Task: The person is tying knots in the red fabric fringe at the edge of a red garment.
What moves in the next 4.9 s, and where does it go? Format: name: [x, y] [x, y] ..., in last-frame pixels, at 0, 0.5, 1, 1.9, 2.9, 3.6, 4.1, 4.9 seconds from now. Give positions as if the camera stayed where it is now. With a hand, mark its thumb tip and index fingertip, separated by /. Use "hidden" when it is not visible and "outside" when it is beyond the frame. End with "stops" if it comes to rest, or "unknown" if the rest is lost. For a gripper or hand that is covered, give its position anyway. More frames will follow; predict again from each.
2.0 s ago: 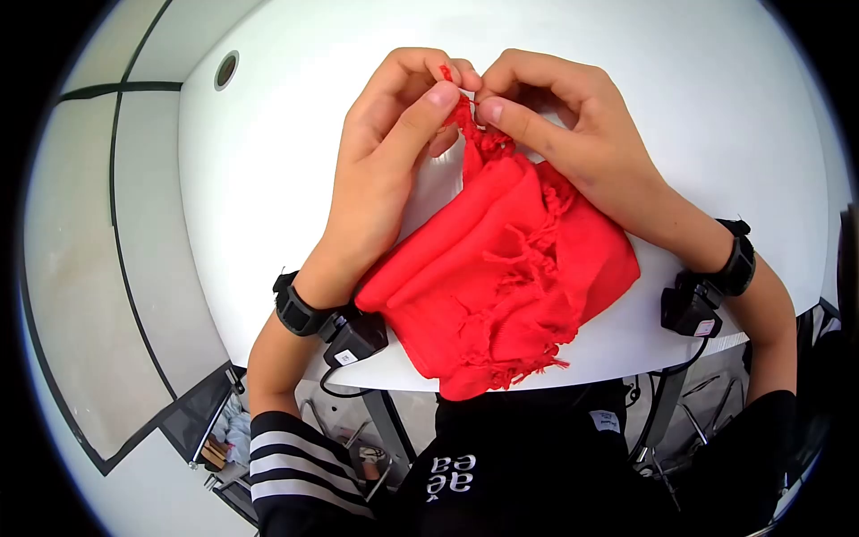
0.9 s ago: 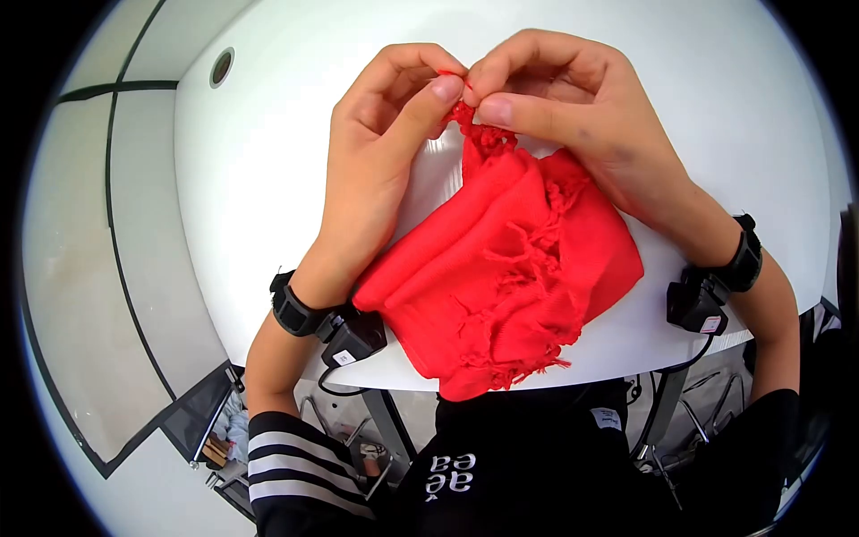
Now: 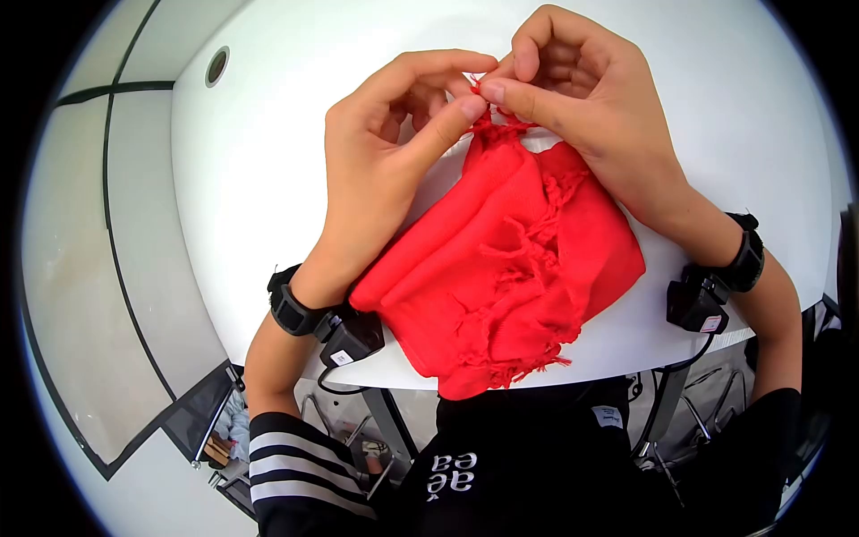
left hand: [477, 103]/[485, 62] [476, 100]/[469, 91] [477, 96]/[470, 88] [466, 93]/[455, 55] [467, 92]/[465, 54] [474, 98]/[473, 66] [464, 87]/[463, 75] [469, 92]/[470, 84]
right hand: [506, 83]/[523, 73] [503, 75]/[518, 73] [492, 80]/[492, 84] [491, 97]/[492, 90] [493, 79]/[476, 84] [492, 77]/[495, 81] [486, 91]/[489, 94] [481, 94]/[491, 94]

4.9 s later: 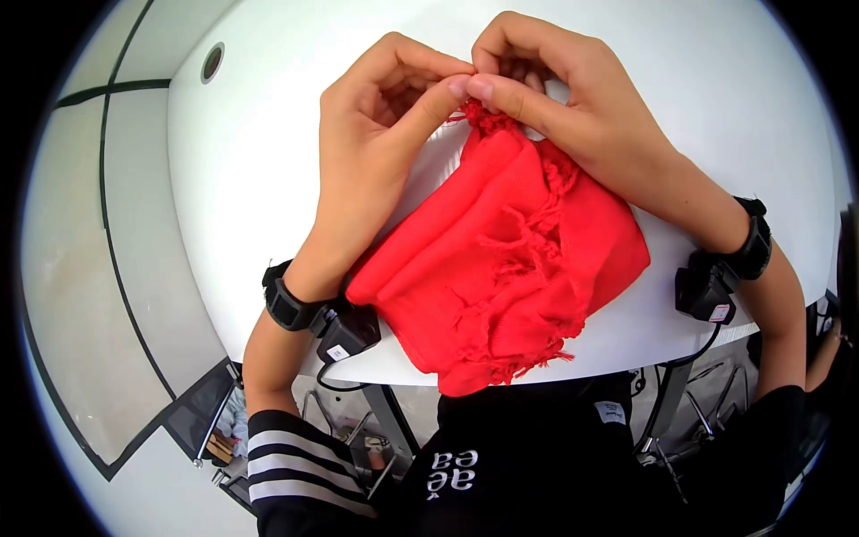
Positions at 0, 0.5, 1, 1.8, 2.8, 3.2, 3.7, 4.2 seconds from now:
left hand: [465, 79]/[466, 71] [461, 76]/[461, 65] [464, 77]/[462, 71] [462, 83]/[460, 76] [463, 94]/[446, 46] [458, 86]/[448, 56] [451, 76]/[442, 55] [453, 77]/[443, 62]
right hand: [476, 80]/[487, 81] [488, 70]/[493, 68] [482, 87]/[494, 65] [496, 90]/[487, 80] [489, 82]/[485, 77] [495, 85]/[490, 85] [482, 97]/[486, 87] [481, 106]/[485, 96]

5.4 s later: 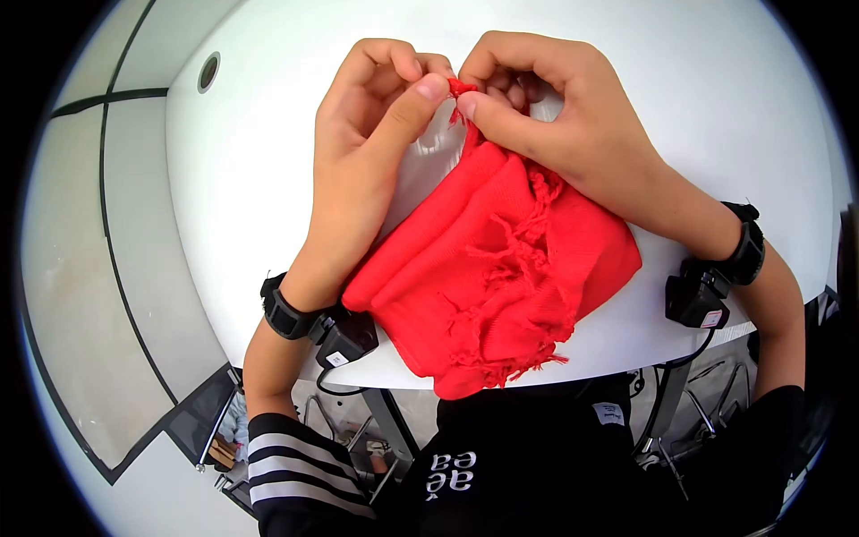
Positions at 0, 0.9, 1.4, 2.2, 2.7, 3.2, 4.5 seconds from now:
left hand: [435, 81]/[420, 74] [442, 76]/[416, 83] [442, 79]/[416, 85] [425, 70]/[409, 78] [435, 76]/[418, 80] [433, 73]/[413, 79] [423, 65]/[415, 67]
right hand: [473, 102]/[482, 104] [463, 105]/[474, 76] [480, 96]/[469, 67] [478, 82]/[477, 69] [479, 93]/[484, 56] [482, 92]/[481, 68] [517, 123]/[500, 112]

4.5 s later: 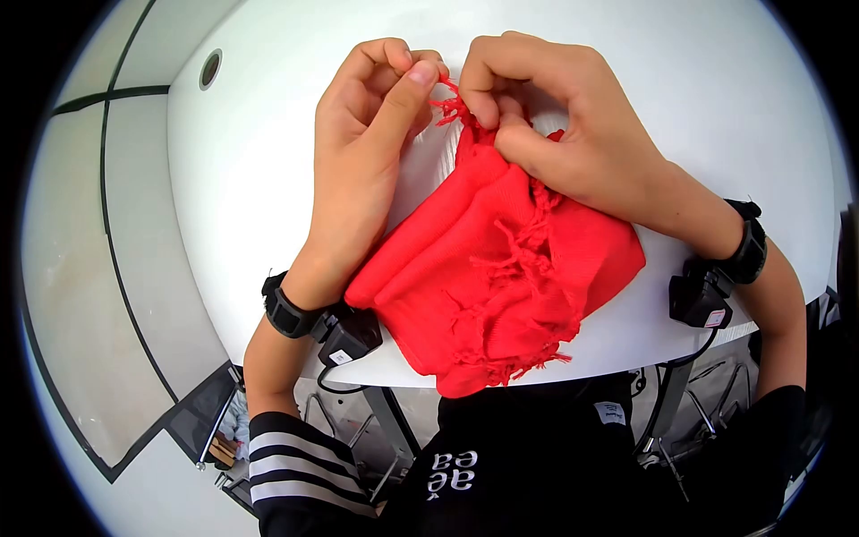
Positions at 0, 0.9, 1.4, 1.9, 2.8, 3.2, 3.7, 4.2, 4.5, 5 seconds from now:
left hand: [429, 62]/[420, 64] [475, 99]/[441, 57] [487, 111]/[443, 67] [482, 104]/[445, 70] [419, 53]/[442, 75] [401, 50]/[452, 78] [450, 77]/[468, 86] [436, 65]/[451, 74] [443, 71]/[447, 67] [461, 85]/[450, 68]
right hand: [523, 121]/[505, 110] [480, 82]/[476, 63] [482, 68]/[490, 71] [480, 81]/[482, 90] [492, 41]/[483, 56] [492, 43]/[486, 55] [490, 47]/[487, 58] [469, 90]/[473, 89] [468, 93]/[475, 89] [487, 64]/[478, 68]

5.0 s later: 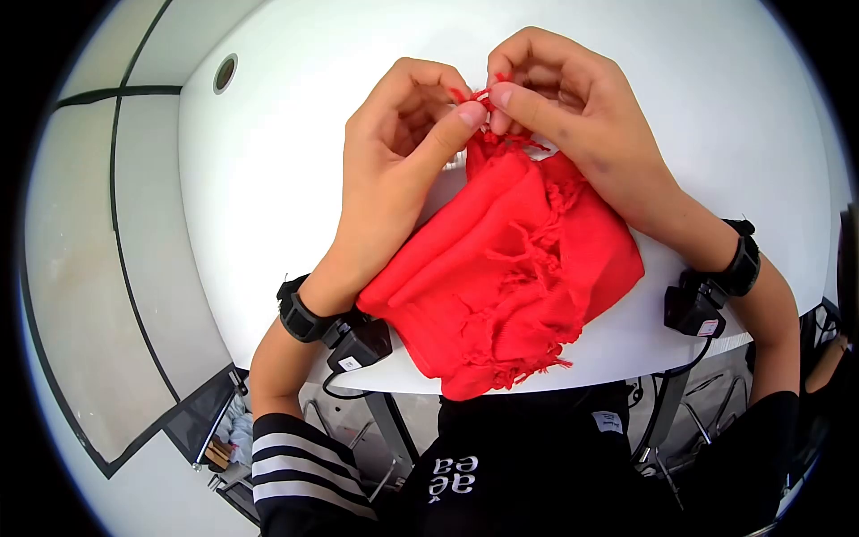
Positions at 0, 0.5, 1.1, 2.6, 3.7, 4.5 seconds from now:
left hand: [478, 108]/[468, 91] [466, 108]/[471, 89] [457, 93]/[462, 82] [437, 85]/[453, 69] [455, 94]/[460, 74] [482, 108]/[483, 82]
right hand: [504, 91]/[494, 93] [508, 73]/[497, 72] [493, 95]/[492, 94] [495, 113]/[473, 78] [493, 91]/[481, 86] [503, 104]/[490, 94]

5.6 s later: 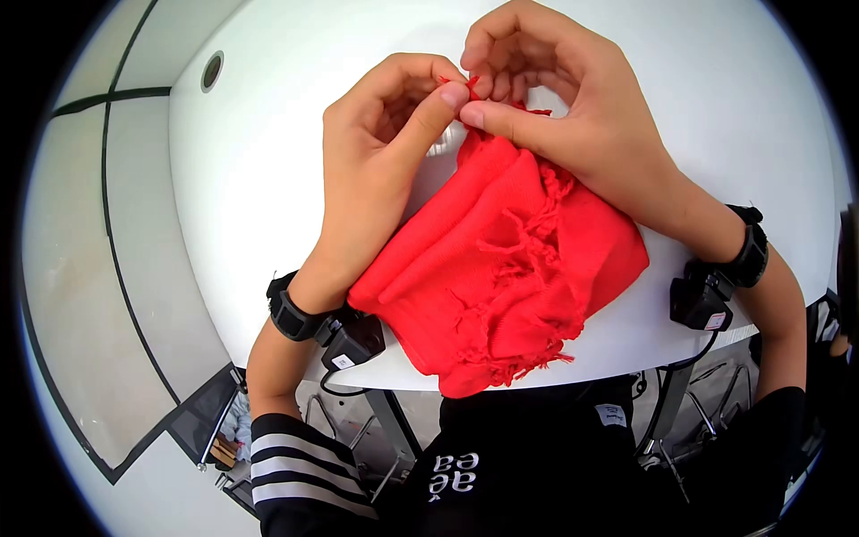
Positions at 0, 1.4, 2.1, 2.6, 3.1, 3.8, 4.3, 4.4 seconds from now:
left hand: [462, 87]/[465, 82] [459, 94]/[436, 92] [450, 88]/[457, 69] [448, 88]/[450, 73] [454, 87]/[456, 71] [445, 104]/[445, 88] [415, 98]/[431, 90] [411, 98]/[427, 90]
right hand: [485, 92]/[482, 74] [483, 92]/[474, 78] [482, 79]/[480, 86] [474, 102]/[469, 96] [470, 86]/[480, 90] [493, 92]/[502, 99] [495, 93]/[512, 100] [496, 94]/[516, 100]

